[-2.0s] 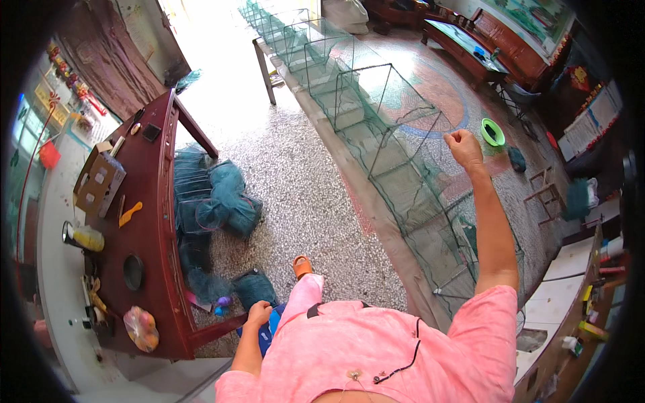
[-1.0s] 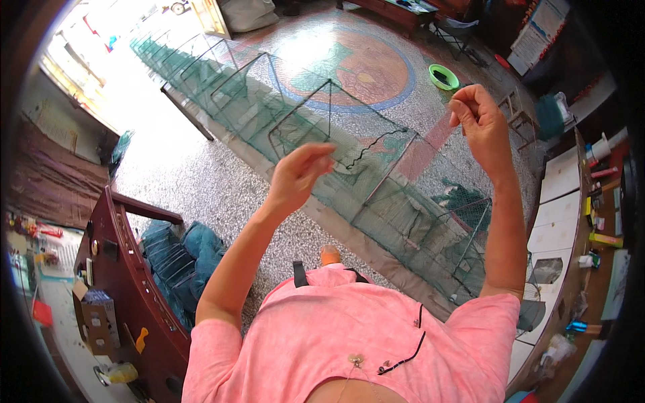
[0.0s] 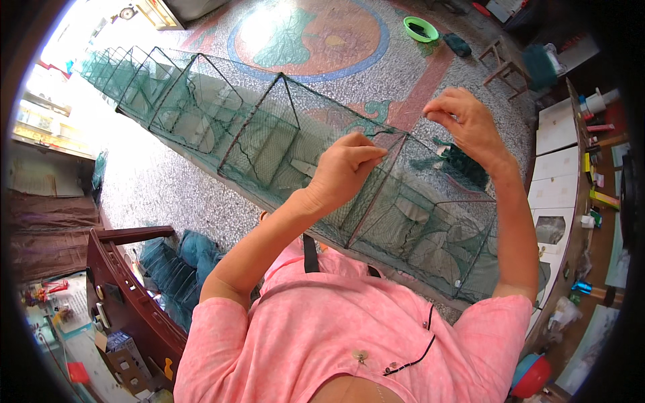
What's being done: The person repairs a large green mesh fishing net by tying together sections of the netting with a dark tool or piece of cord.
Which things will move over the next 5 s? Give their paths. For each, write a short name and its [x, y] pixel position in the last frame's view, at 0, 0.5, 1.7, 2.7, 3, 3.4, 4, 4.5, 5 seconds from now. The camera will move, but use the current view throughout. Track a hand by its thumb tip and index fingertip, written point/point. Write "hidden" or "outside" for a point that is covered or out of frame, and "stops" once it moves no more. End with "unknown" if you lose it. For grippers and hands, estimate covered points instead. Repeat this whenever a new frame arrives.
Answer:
thin netting needle: [423, 116] [394, 124] hidden [391, 131] [390, 130] [384, 131] [454, 74] [421, 108] [400, 128]
left hand: [377, 160]/[384, 151] [374, 158]/[382, 150] [380, 148]/[380, 114] [377, 159]/[382, 152] [375, 159]/[381, 153] [376, 161]/[381, 154] [380, 154]/[376, 121] [385, 151]/[393, 143] [379, 159]/[382, 153]
right hand: [431, 116]/[433, 110] [402, 123]/[400, 118] [537, 74]/[520, 69] [402, 130]/[400, 125] [403, 126]/[400, 123] [394, 127]/[394, 124] [428, 90]/[424, 88] [474, 81]/[464, 75] [416, 126]/[413, 123]

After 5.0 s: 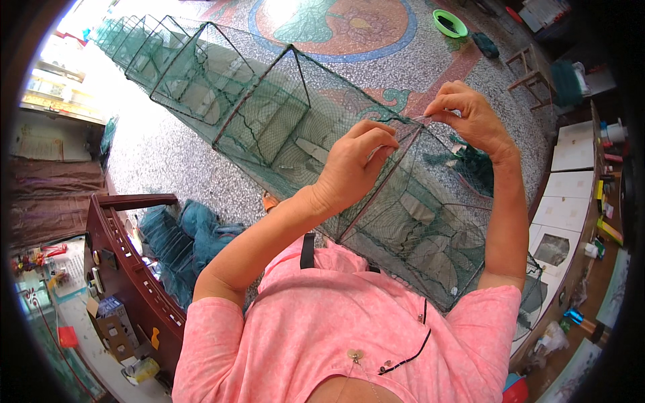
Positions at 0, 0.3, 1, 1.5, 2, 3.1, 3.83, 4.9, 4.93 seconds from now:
long green mesh fishing net: [333, 157] [333, 157] [334, 157] [333, 157] [333, 156] [330, 157] [331, 157] [332, 143] [332, 143]
thin netting needle: [416, 119] [406, 123] [394, 109] [577, 110] [458, 105] [392, 126] [521, 79] hidden hidden
left hand: [389, 149]/[393, 143] [387, 150]/[393, 144] [391, 152]/[392, 124] [397, 133]/[410, 100] [395, 140]/[402, 136] [399, 152]/[401, 147] [405, 137]/[415, 109] [429, 130]/[430, 132] [430, 130]/[431, 133]
right hand: [434, 119]/[431, 115] [422, 122]/[419, 119] [402, 93]/[401, 89] [550, 107]/[534, 89] [452, 105]/[451, 103] [402, 130]/[402, 123] [505, 106]/[499, 92] [398, 197]/[391, 194] [399, 197]/[392, 194]

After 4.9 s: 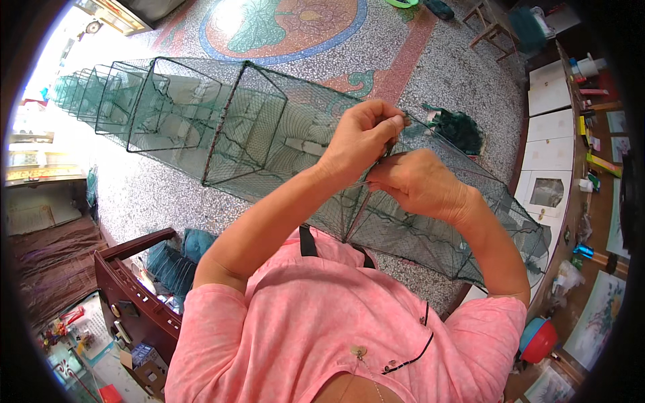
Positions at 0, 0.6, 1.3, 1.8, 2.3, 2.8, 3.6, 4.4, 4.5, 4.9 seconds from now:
long green mesh fishing net: [312, 153] [325, 142] [324, 144] [327, 144] [324, 144] [328, 143] [328, 149] stops
thin netting needle: hidden [433, 85] [392, 111] [378, 114] [419, 80] [476, 38] [429, 104] [368, 107] [368, 109] [464, 60]
left hand: [401, 122]/[403, 123] [389, 133]/[401, 122] [390, 132]/[400, 118] [390, 132]/[398, 120] [389, 134]/[383, 108] [392, 129]/[397, 92] [390, 130]/[394, 114] [392, 126]/[380, 117] [393, 127]/[379, 116] [395, 128]/[380, 105]
right hand: [385, 188]/[378, 187] [432, 98]/[434, 93] [407, 105]/[409, 105] [383, 110]/[382, 105] [378, 87]/[383, 81] [471, 55]/[469, 53] [435, 105]/[433, 103] [384, 105]/[387, 107] [380, 107]/[386, 109] [444, 73]/[446, 67]

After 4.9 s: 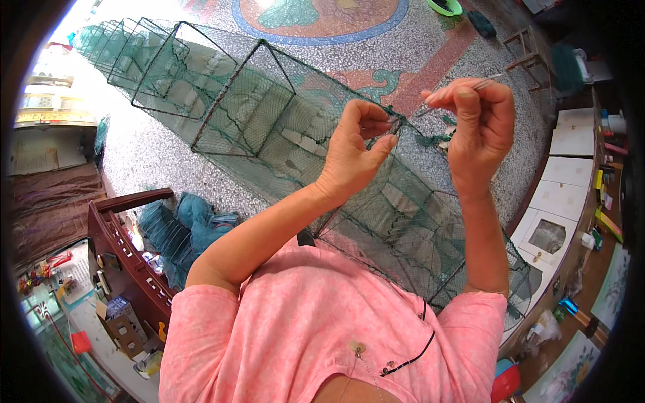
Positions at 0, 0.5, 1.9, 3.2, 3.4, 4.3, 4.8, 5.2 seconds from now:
thin netting needle: [484, 81] [447, 121] hidden hidden hidden [399, 26] [404, 78] [405, 111]
left hand: [394, 140]/[382, 112] [386, 142]/[409, 118] [390, 139]/[389, 128] [391, 141]/[387, 132] [390, 142]/[385, 132] [394, 140]/[399, 112] [389, 139]/[392, 134] [384, 141]/[386, 136]
right hand: [455, 91]/[460, 85] [437, 108]/[450, 106] [431, 139]/[433, 139] [388, 114]/[391, 110] [390, 113]/[392, 108] [404, 43]/[405, 42] [438, 115]/[438, 114] [432, 153]/[436, 151]

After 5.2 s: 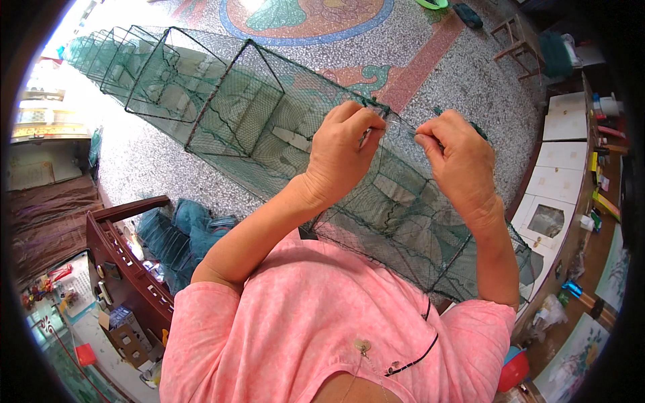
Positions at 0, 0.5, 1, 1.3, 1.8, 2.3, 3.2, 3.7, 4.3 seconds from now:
long green mesh fishing net: [304, 147] [305, 145] [305, 145] [307, 144] [308, 142] [307, 144] [307, 153] [425, 211] [425, 211]
thin netting needle: [394, 98] [396, 130] [365, 112] [378, 115] [400, 121] [422, 128] [418, 130] [414, 129] hidden
left hand: [375, 130]/[377, 125] [381, 127]/[374, 121] [379, 128]/[369, 119] [377, 128]/[365, 114] [385, 129]/[374, 106] [381, 129]/[371, 106] [379, 107]/[384, 94] [400, 80]/[403, 86] [388, 100]/[396, 101]
right hand: [423, 137]/[427, 135] [406, 136]/[410, 133] [375, 112]/[379, 110] [356, 93]/[366, 90] outside [411, 135]/[415, 114] [411, 133]/[413, 125] [406, 135]/[408, 128] [456, 286]/[452, 278]

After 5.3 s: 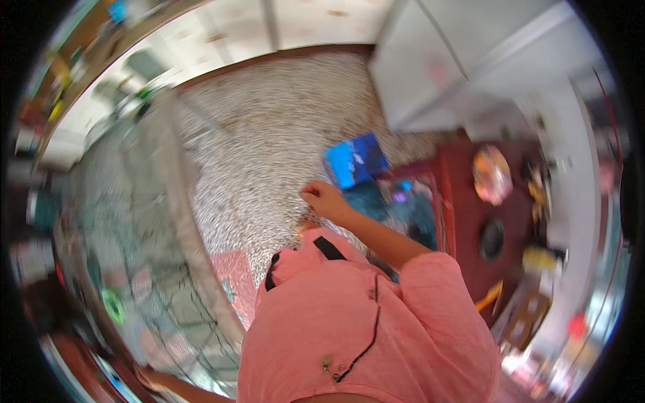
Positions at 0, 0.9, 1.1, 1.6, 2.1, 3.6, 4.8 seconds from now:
black thread snips: hidden [128, 101] [128, 101] [128, 101] [130, 109] [96, 209] [141, 391]
left hand: [135, 365]/[132, 361] [132, 357]/[130, 352] [136, 361]/[134, 356] [156, 377]/[156, 375] [172, 398]/[170, 394] [157, 379]/[155, 376] [157, 388]/[157, 386]
right hand: [305, 196]/[304, 194] [441, 208]/[444, 201] [343, 218]/[343, 208] [213, 117]/[210, 112] [156, 105]/[155, 105] [149, 181]/[146, 179] [148, 370]/[144, 366]

